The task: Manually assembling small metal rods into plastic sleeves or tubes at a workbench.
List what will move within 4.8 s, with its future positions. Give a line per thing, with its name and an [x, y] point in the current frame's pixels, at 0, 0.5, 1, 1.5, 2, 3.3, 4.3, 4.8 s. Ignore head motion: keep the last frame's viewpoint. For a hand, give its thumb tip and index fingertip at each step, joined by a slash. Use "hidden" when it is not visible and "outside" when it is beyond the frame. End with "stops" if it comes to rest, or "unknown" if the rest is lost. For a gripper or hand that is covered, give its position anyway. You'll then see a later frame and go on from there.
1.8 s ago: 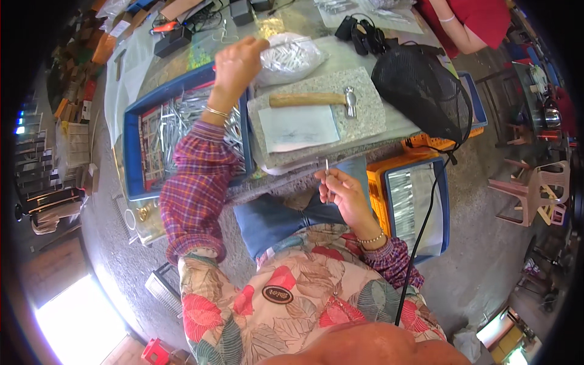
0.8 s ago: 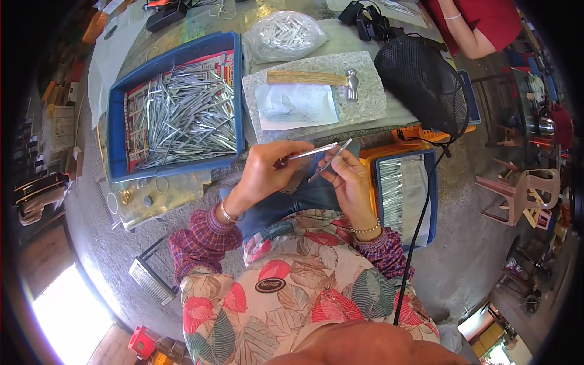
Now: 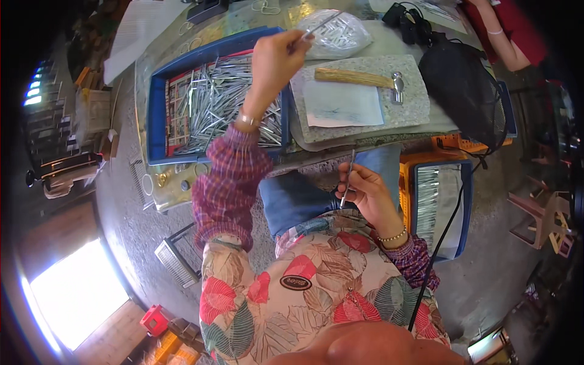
red-handled screwdriver: [310, 32] [340, 173] [324, 197] [325, 192] [312, 141] [295, 122] [295, 127] [309, 146]
slim metal tweezer body: [348, 180] [351, 185] [348, 199] [341, 200] [343, 167] [333, 146] [328, 146] [327, 161]
left hand: [307, 45]/[309, 36] [337, 162]/[348, 156] [325, 181]/[338, 171] [323, 176]/[335, 170] [293, 158]/[303, 142] [262, 124]/[286, 118] [261, 138]/[284, 126] [309, 159]/[310, 146]
right hand: [355, 172]/[342, 166] [358, 173]/[343, 171] [347, 183]/[337, 179] [338, 191]/[330, 185] [344, 168]/[338, 162] [329, 147]/[330, 152] [326, 150]/[331, 157] [332, 170]/[335, 160]

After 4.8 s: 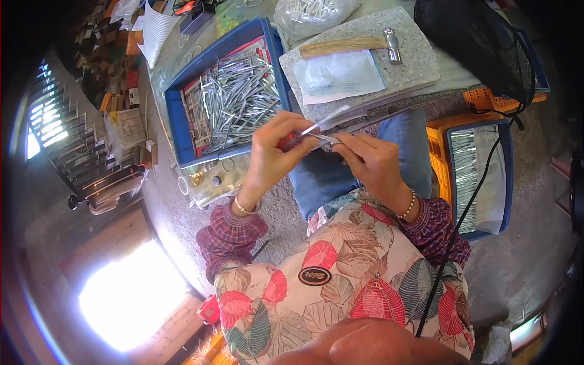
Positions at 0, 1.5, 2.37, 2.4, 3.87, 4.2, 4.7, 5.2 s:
red-handled screwdriver: [310, 129] [306, 123] outside outside [336, 90] [341, 84] outside [337, 107]
slim metal tweezer body: [332, 141] [339, 158] [370, 161] [371, 160] [372, 132] [379, 126] [380, 134] [373, 130]
left hand: [313, 142]/[311, 128] [313, 150]/[318, 150] [304, 6]/outside [305, 7]/outside [339, 114]/[339, 107] [343, 112]/[345, 103] [277, 14]/[276, 3] [349, 133]/[356, 124]
right hand: [339, 150]/[340, 138] [337, 165]/[337, 153] [363, 159]/[352, 158] [365, 158]/[354, 157] [364, 139]/[360, 131] [367, 137]/[365, 127] [374, 138]/[369, 132] [367, 137]/[363, 132]

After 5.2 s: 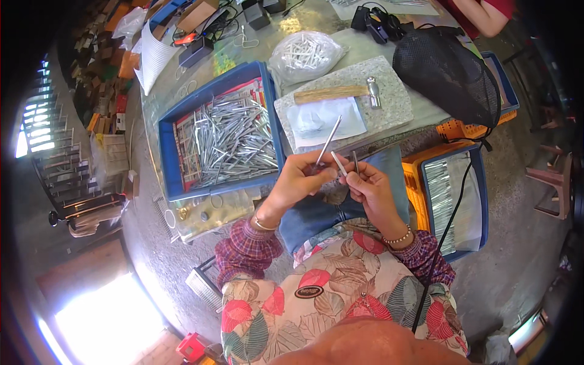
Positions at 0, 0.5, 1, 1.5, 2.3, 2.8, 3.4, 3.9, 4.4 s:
red-handled screwdriver: [325, 148] [321, 151] [340, 176] [337, 192] [355, 192] [357, 206] [333, 152] [324, 145] [203, 163]
slim metal tweezer body: [356, 168] [364, 174] [359, 174] [351, 177] [353, 182] [353, 179] [350, 196] [348, 185] [337, 128]
white plastic sleeve: [339, 164] [334, 160] [361, 168] [360, 169] [365, 170] [364, 169] [352, 176] [341, 176] [325, 129]
left hand: [335, 171]/[341, 163] [332, 171]/[337, 163] [335, 181]/[341, 169] [330, 186]/[342, 172] [344, 197]/[351, 181] [341, 196]/[353, 180] [343, 172]/[347, 166] [336, 169]/[338, 166] [222, 144]/[265, 174]
right hand: [351, 174]/[346, 170] [366, 166]/[356, 161] [362, 171]/[357, 161] [360, 175]/[357, 166] [364, 173]/[357, 168] [363, 173]/[357, 166] [355, 178]/[345, 175] [347, 187]/[341, 177] [349, 133]/[341, 128]

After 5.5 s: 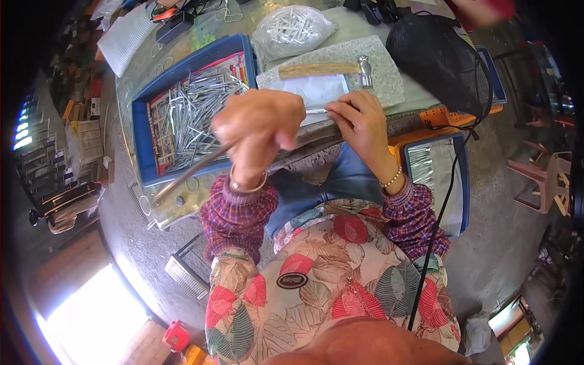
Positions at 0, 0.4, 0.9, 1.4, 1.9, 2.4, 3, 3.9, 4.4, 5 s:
red-handled screwdriver: [217, 153] [240, 135] [253, 108] [235, 108] [243, 104] [242, 105] [251, 110] [164, 114] [182, 117] [186, 116]
slim metal tweezer body: [327, 110] [329, 111] [327, 110] [349, 132] [437, 187] [420, 177] hidden hidden hidden hidden
white plastic sleeve: [314, 111] [314, 111] [313, 112] [327, 135] hidden hidden hidden hidden hidden hidden
left hand: [284, 104]/[290, 123] [297, 106]/[301, 134] [285, 91]/[286, 116] [259, 90]/[265, 114] [265, 85]/[265, 111] [266, 87]/[267, 112] [268, 89]/[268, 112] [171, 125]/[169, 118] [191, 127]/[186, 114] [187, 127]/[189, 119]
right hand: [333, 115]/[334, 109] [334, 115]/[337, 109] [331, 114]/[336, 109] [367, 135]/[369, 130] [445, 187]/[443, 185] [425, 180]/[427, 176] [429, 175]/[430, 169] [334, 185]/[327, 184] [327, 191]/[318, 186] [330, 195]/[324, 192]

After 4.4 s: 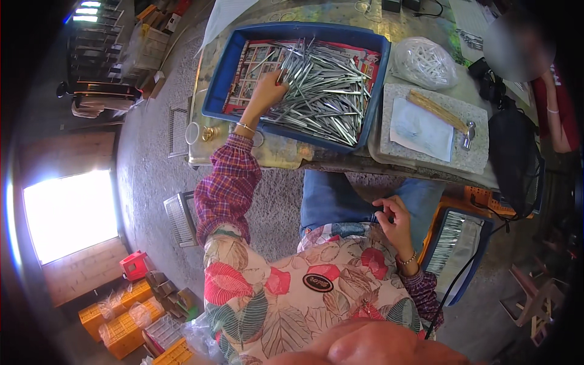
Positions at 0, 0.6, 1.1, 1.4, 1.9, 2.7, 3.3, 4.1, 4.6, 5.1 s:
red-handled screwdriver: [283, 71] [294, 72] [249, 57] [279, 69] [267, 35] [353, 77] [356, 93] [431, 134] [413, 73] [426, 57]
slim metal tweezer body: hidden hidden hidden hidden hidden [360, 78] [358, 74] [404, 198] [382, 201] [380, 203]
left hand: [287, 85]/[287, 71] [289, 82]/[295, 77] [257, 69]/[257, 62] [276, 82]/[280, 73] [269, 46]/[270, 40] [346, 84]/[349, 81] [344, 87]/[351, 85] [423, 128]/[434, 125] [403, 81]/[411, 81] [414, 60]/[420, 59]
right hand: [381, 213]/[377, 205] [382, 218]/[379, 212] [385, 217]/[381, 217] [385, 218]/[380, 217] [389, 224]/[379, 222] [390, 213]/[382, 208] [392, 212]/[382, 209] [405, 202]/[392, 195] [381, 208]/[372, 199] [378, 207]/[369, 198]

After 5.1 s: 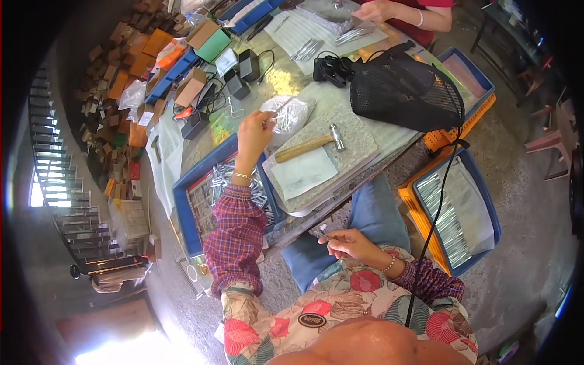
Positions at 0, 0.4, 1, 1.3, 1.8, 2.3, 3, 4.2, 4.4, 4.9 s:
red-handled screwdriver: [276, 112] [279, 116] [253, 141] [291, 185] [312, 199] [318, 195] [321, 199] [343, 214] [343, 216] [351, 219]
slim metal tweezer body: [330, 240] [331, 236] [338, 224] [350, 212] [357, 200] [359, 206] [362, 204] [351, 209] [350, 209] [355, 216]
white plastic sleeve: hidden hidden [285, 155] [329, 201] [333, 197] [342, 206] [330, 199] [357, 201] stops
left hand: [271, 124]/[275, 119] [275, 127]/[275, 124] [273, 151]/[278, 150] [308, 203]/[313, 200] [319, 207]/[318, 199] [333, 211]/[336, 205] [330, 211]/[332, 200] [338, 218]/[341, 209] [340, 219]/[342, 209] [344, 223]/[347, 213]
right hand: [330, 244]/[320, 243] [330, 244]/[321, 243] [339, 231]/[330, 229] [348, 214]/[338, 213] [357, 200]/[348, 196] [360, 202]/[353, 202] [364, 199]/[356, 198] [355, 208]/[351, 199] [354, 209]/[351, 200] [359, 204]/[352, 199]

